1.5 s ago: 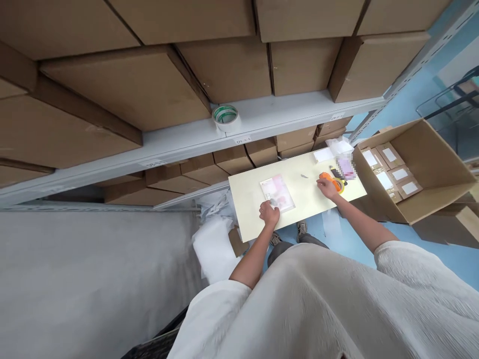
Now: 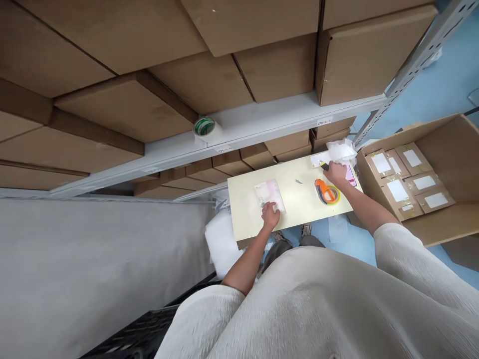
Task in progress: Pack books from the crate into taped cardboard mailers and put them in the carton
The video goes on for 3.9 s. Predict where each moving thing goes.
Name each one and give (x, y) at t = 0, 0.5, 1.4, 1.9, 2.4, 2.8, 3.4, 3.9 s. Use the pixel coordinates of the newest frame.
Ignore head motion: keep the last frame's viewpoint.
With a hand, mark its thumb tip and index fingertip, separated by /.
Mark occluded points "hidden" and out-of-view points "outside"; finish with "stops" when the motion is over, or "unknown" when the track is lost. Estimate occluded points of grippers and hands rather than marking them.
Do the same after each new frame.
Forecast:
black and yellow utility knife: (326, 168) (279, 195) (237, 207) (241, 223) (242, 228) (254, 211) (281, 154) (289, 107)
left hand: (276, 211)/(276, 204) (260, 220)/(260, 213) (239, 233)/(241, 224) (235, 237)/(240, 224) (237, 236)/(241, 225) (245, 228)/(249, 219) (263, 212)/(267, 205) (270, 210)/(273, 204)
right hand: (325, 171)/(328, 168) (278, 195)/(279, 193) (242, 205)/(244, 207) (247, 222)/(249, 224) (248, 227)/(252, 230) (259, 212)/(262, 214) (287, 160)/(286, 154) (298, 111)/(293, 107)

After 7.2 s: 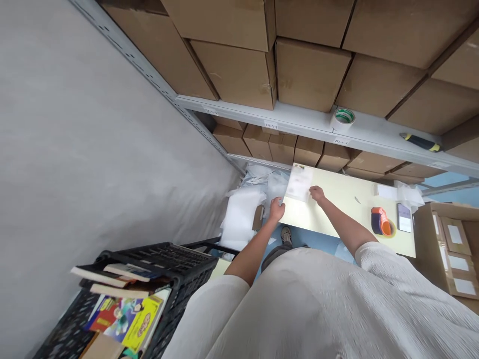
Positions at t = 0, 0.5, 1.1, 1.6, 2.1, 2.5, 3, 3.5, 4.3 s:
small cardboard mailer box with white labels: hidden hidden outside outside outside outside outside outside (324, 246)
left hand: (282, 205)/(283, 199) (287, 235)/(285, 228) outside/(219, 354) outside outside outside outside outside (307, 263)/(312, 245)
right hand: (309, 191)/(308, 191) (301, 221)/(299, 221) (224, 345)/(222, 346) outside outside outside outside outside (340, 247)/(337, 243)

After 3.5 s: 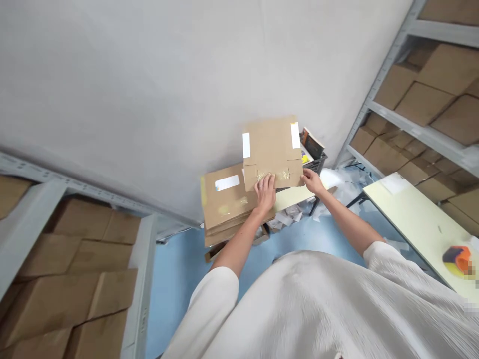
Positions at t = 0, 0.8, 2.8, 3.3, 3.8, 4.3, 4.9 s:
small cardboard mailer box with white labels: (272, 154) (409, 184) (408, 188) (428, 186) (458, 184) (447, 187) (450, 186)
left hand: (272, 190)/(276, 175) (379, 200)/(389, 196) (380, 191)/(376, 179) (393, 179)/(395, 174) (427, 177)/(423, 176) (419, 182)/(422, 178) (411, 183)/(422, 180)
right hand: (300, 177)/(298, 172) (406, 217)/(404, 215) (417, 202)/(419, 202) (442, 205)/(442, 207) outside/(469, 216) (458, 207)/(463, 211) (462, 207)/(458, 204)

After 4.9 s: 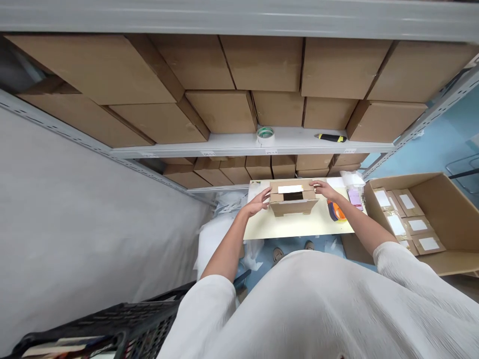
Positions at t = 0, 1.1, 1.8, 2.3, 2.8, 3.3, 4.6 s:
small cardboard mailer box with white labels: (292, 197) (297, 205) (298, 206) (296, 205) (295, 205) (295, 204) (296, 208)
orange and blue tape dispenser: (336, 211) (336, 211) (336, 211) (335, 208) (336, 207) (341, 203) (305, 188)
left hand: (270, 206)/(274, 187) (283, 206)/(282, 194) (292, 211)/(296, 203) (291, 212)/(296, 204) (293, 210)/(294, 202) (292, 210)/(293, 203) (287, 210)/(292, 204)
right hand: (313, 190)/(309, 186) (313, 205)/(312, 193) (310, 206)/(310, 191) (333, 212)/(336, 209) (332, 215)/(333, 212) (343, 209)/(343, 209) (312, 199)/(315, 189)

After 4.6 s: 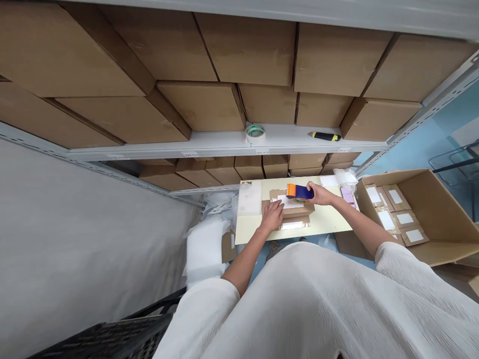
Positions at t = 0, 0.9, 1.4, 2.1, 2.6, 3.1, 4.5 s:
orange and blue tape dispenser: (300, 191) (301, 194) (296, 195) (292, 196) (293, 195) (294, 196) (325, 200)
left hand: (281, 212)/(286, 206) (285, 195)/(278, 188) (265, 198)/(256, 192) (267, 205)/(263, 202) (269, 206)/(269, 198) (282, 212)/(280, 191) (281, 212)/(281, 193)
right hand: (307, 202)/(310, 191) (310, 202)/(306, 191) (307, 203)/(302, 194) (304, 201)/(299, 193) (305, 201)/(299, 193) (307, 202)/(303, 195) (334, 207)/(328, 198)

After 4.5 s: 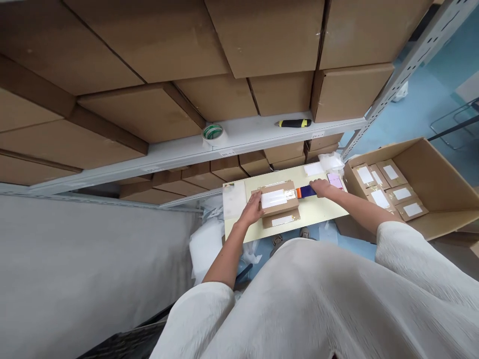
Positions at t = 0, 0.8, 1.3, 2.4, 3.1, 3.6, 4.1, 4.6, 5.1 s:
small cardboard mailer box with white labels: (278, 202) (278, 202) hidden (277, 203) (272, 188) (276, 197) (270, 187) (267, 192) (273, 193)
orange and blue tape dispenser: (308, 191) (306, 191) (318, 189) (310, 201) stops
right hand: (319, 196)/(312, 188) (304, 203)/(306, 191) (320, 194)/(325, 190) (288, 190)/(299, 180) (294, 185)/(297, 179) (293, 185)/(296, 181) (295, 185)/(292, 181) (281, 186)/(275, 183) (282, 193)/(283, 187)

